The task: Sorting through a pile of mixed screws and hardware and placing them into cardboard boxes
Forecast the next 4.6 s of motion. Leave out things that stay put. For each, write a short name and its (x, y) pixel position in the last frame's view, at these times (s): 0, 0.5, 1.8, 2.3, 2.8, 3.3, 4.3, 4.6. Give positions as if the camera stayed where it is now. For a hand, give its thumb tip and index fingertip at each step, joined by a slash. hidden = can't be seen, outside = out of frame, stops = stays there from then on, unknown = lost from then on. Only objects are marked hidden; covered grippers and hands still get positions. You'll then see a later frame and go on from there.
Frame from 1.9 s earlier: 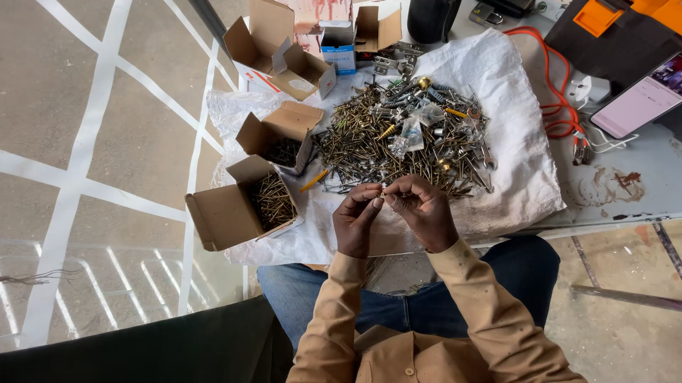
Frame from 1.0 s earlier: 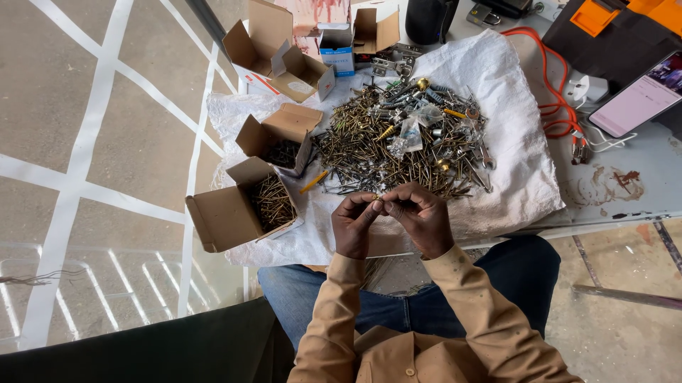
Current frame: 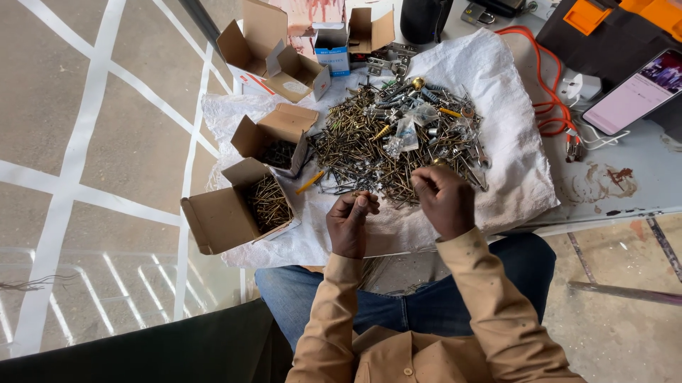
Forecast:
left hand: (363, 197)/(366, 197) (369, 199)/(371, 196) (381, 203)/(378, 193) (376, 200)/(377, 197) (377, 201)/(378, 207) stops
right hand: (414, 176)/(414, 175) (409, 186)/(409, 183) (377, 204)/(375, 209) (404, 188)/(410, 180) (421, 196)/(427, 186) (427, 182)/(428, 180) (386, 201)/(386, 200) (383, 202)/(381, 201)

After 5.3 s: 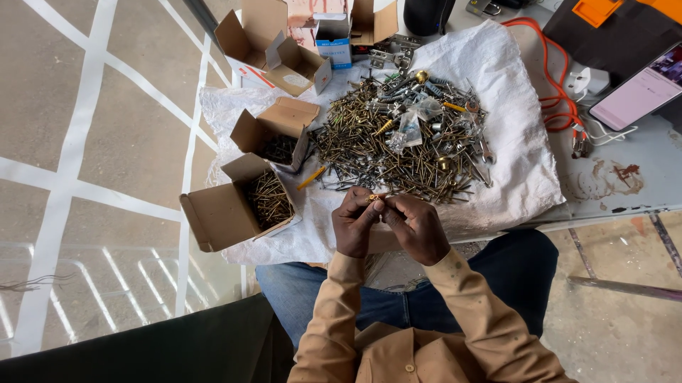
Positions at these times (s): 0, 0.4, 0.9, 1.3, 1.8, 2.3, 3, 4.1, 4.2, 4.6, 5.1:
left hand: (381, 201)/(379, 197) (353, 194)/(366, 183) (288, 210)/(284, 219) (348, 194)/(367, 199) (360, 193)/(378, 210) (361, 195)/(378, 212) (397, 202)/(395, 193) (387, 201)/(384, 191) (385, 200)/(382, 191) (386, 203)/(383, 193) (390, 203)/(383, 190)
right hand: (377, 202)/(377, 210) (376, 191)/(376, 199) (261, 183)/(269, 181) (333, 224)/(331, 226) (411, 203)/(408, 188) (424, 193)/(427, 188) (400, 196)/(399, 192) (386, 200)/(385, 195) (385, 199)/(384, 196) (384, 199)/(385, 196) (387, 196)/(389, 194)

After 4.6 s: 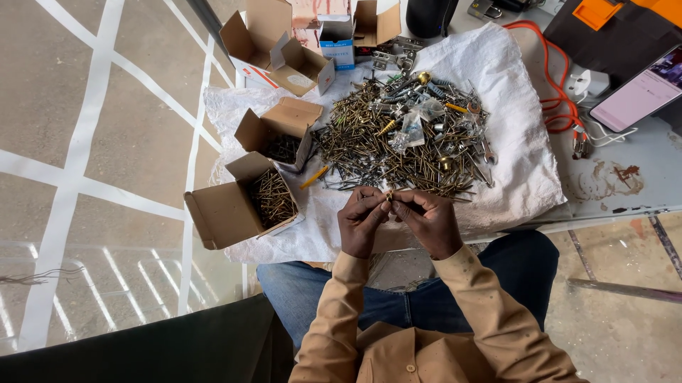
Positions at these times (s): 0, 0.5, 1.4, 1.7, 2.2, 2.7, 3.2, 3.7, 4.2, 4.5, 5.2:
left hand: (389, 203)/(387, 193) (393, 204)/(386, 191) (382, 198)/(388, 193) (382, 199)/(388, 193) (384, 199)/(388, 197) (398, 208)/(395, 200) (397, 206)/(398, 200) (392, 204)/(395, 201) (392, 208)/(391, 202) (370, 197)/(376, 189) (356, 191)/(374, 188)
right hand: (388, 200)/(388, 197) (391, 197)/(392, 194) (426, 202)/(426, 198) (463, 209)/(466, 192) (464, 200)/(468, 198) (400, 204)/(402, 202) (401, 203)/(404, 203) (391, 204)/(395, 204) (389, 208)/(387, 210) (386, 198)/(385, 205) (326, 201)/(322, 195)

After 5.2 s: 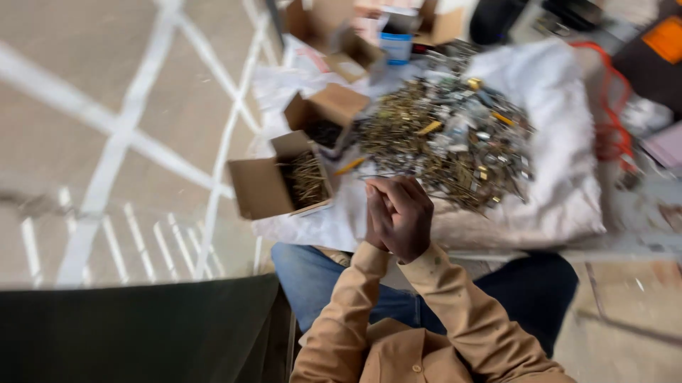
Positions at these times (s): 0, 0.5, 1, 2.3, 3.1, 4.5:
left hand: (393, 184)/(411, 184) (411, 189)/(425, 191) (423, 195)/(426, 191) (428, 201)/(425, 195) stops
right hand: (370, 187)/(366, 181) (469, 202)/(479, 190) (487, 183)/(490, 184) (485, 179)/(484, 175) (430, 191)/(430, 187) (428, 196)/(425, 197)

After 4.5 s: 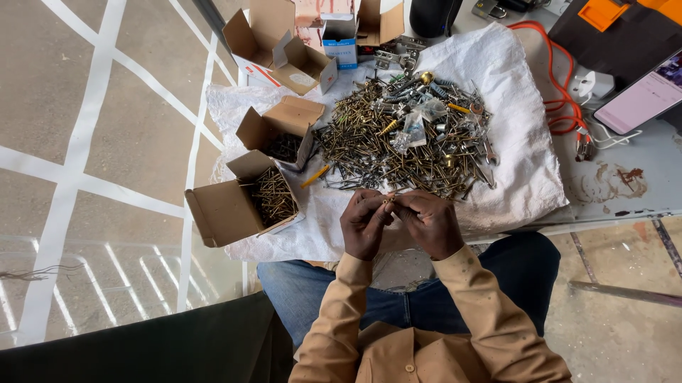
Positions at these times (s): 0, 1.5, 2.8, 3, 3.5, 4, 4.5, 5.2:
bunch of brass screws: hidden hidden hidden hidden (401, 185) (368, 191) (370, 191) (385, 192)
left hand: (390, 202)/(391, 197) (375, 195)/(386, 195) (415, 213)/(420, 208) (413, 214)/(420, 205) (397, 196)/(395, 185) (365, 193)/(370, 191) (373, 192)/(373, 191) (388, 197)/(387, 188)
right hand: (392, 198)/(389, 198) (312, 204)/(305, 195) (396, 168)/(401, 148) (404, 163)/(404, 152) (410, 179)/(405, 176) (408, 157)/(407, 150) (406, 169)/(405, 167) (394, 194)/(389, 182)

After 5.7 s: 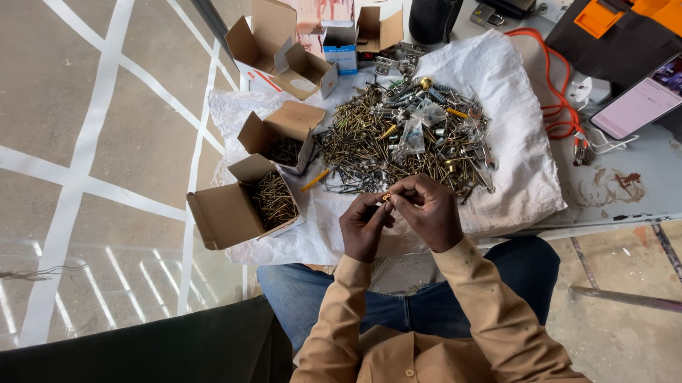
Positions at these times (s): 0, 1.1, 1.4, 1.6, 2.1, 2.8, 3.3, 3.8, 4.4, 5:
bunch of brass screws: (386, 197) (374, 197) (372, 196) (374, 196) (375, 196) (376, 198) (380, 198) stops
left hand: (391, 202)/(388, 193) (374, 199)/(379, 198) (373, 199)/(377, 197) (375, 199)/(378, 196) (376, 200)/(379, 198) (378, 201)/(380, 200) (383, 200)/(385, 199) (386, 202)/(387, 201) stops
right hand: (394, 192)/(393, 188) (387, 206)/(390, 204) (427, 174)/(424, 160) (426, 169)/(423, 160) (429, 175)/(426, 168) (436, 165)/(435, 161) (412, 182)/(411, 179) (393, 198)/(395, 194) (395, 195)/(393, 193) (399, 202)/(400, 203)

